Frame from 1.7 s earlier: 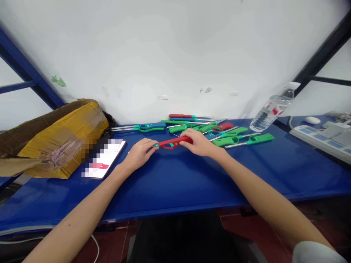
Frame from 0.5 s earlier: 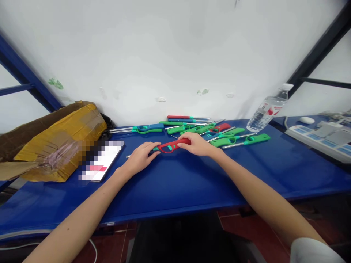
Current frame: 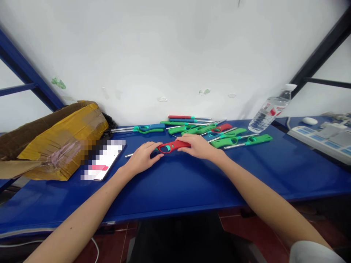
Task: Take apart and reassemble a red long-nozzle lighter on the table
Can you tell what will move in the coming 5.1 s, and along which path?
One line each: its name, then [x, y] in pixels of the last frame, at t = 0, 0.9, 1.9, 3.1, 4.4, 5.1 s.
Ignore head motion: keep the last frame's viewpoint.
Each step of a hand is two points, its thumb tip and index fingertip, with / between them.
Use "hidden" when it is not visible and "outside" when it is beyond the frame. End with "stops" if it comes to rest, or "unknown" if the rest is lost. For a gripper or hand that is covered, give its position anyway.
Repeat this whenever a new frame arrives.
right hand: [179, 150]/[175, 142] [176, 153]/[172, 147] [178, 152]/[178, 150] [176, 154]/[176, 151] [181, 151]/[184, 148] [175, 153]/[178, 151]

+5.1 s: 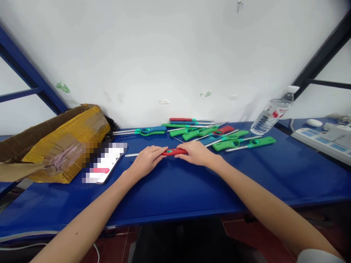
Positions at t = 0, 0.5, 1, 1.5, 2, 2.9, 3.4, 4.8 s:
left hand: [164, 156]/[168, 148] [164, 157]/[168, 150] [163, 156]/[166, 147] [163, 156]/[163, 150] [161, 156]/[161, 154] [160, 154]/[161, 153] [164, 155]/[167, 149] [166, 156]/[165, 144]
right hand: [176, 156]/[179, 153] [178, 156]/[177, 154] [179, 154]/[179, 153] [181, 153]/[180, 150] [178, 156]/[181, 153] [180, 152]/[180, 148] [176, 154]/[176, 149] [178, 151]/[176, 143]

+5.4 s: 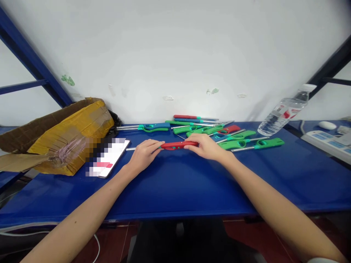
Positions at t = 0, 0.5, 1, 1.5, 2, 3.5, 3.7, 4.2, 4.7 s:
red long-nozzle lighter: [167, 146] [167, 141] [168, 145] [167, 147] [169, 154] stops
left hand: [162, 149]/[166, 143] [161, 144]/[164, 137] [160, 147]/[164, 140] [163, 151]/[164, 146] [167, 156]/[171, 149] stops
right hand: [185, 147]/[185, 147] [188, 140]/[187, 137] [191, 143]/[192, 146] [193, 135]/[189, 145] [189, 162]/[185, 151] [188, 145]/[187, 148] [188, 145]/[187, 147] [188, 146]/[188, 148] [190, 134]/[191, 137]

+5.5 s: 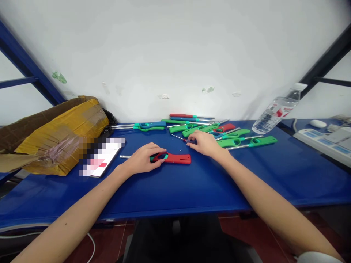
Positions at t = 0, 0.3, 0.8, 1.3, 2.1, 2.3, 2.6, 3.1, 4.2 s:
red long-nozzle lighter: [165, 158] [165, 156] [165, 156] [164, 156] [165, 157] [166, 159] [166, 158] [165, 150] [167, 149]
small screwdriver: [184, 140] [184, 133] [197, 126] [182, 141] [188, 136] [187, 141] [186, 147] [190, 131] [193, 139]
left hand: [162, 160]/[168, 151] [163, 159]/[168, 151] [163, 158]/[167, 152] [163, 158]/[167, 152] [163, 159]/[167, 153] [163, 161]/[168, 154] [163, 160]/[168, 153] [164, 152]/[167, 145] [172, 149]/[175, 150]
right hand: [188, 144]/[189, 142] [189, 135]/[189, 136] [203, 116]/[198, 118] [181, 140]/[176, 140] [187, 131]/[183, 131] [181, 145]/[181, 144] [182, 150]/[181, 151] [183, 131]/[184, 137] [209, 110]/[208, 131]

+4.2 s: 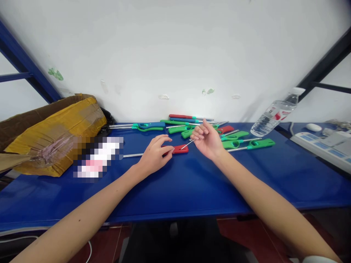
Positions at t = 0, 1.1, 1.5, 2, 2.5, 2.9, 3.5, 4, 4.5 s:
small screwdriver: [193, 141] [188, 143] [188, 143] [187, 144] [187, 142] [194, 137] [196, 138] [191, 142] [201, 136]
left hand: [171, 150]/[175, 151] [173, 153]/[175, 155] [173, 152]/[175, 155] [173, 152]/[175, 155] [173, 150]/[176, 149] [171, 149]/[172, 145] [172, 155]/[171, 156] stops
right hand: [209, 111]/[208, 133] [206, 115]/[203, 136] [205, 115]/[203, 136] [205, 116]/[202, 138] [202, 119]/[201, 138] [210, 114]/[207, 132] [210, 113]/[204, 129] [208, 115]/[199, 131] [217, 108]/[208, 123]

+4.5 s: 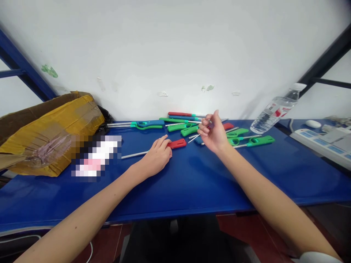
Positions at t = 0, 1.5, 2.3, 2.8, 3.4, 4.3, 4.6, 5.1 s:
red long-nozzle lighter: [169, 146] [164, 149] [164, 149] stops
small screwdriver: [200, 134] [190, 141] [191, 144] [192, 146] [192, 146] [200, 131] stops
left hand: [169, 154]/[169, 156] [168, 152]/[169, 147] stops
right hand: [216, 105]/[208, 120] [189, 142]/[186, 144] [190, 145]/[187, 147] [190, 146]/[186, 148] [189, 146]/[187, 148] [200, 119]/[197, 127] [196, 122]/[194, 129] [195, 123]/[193, 130]

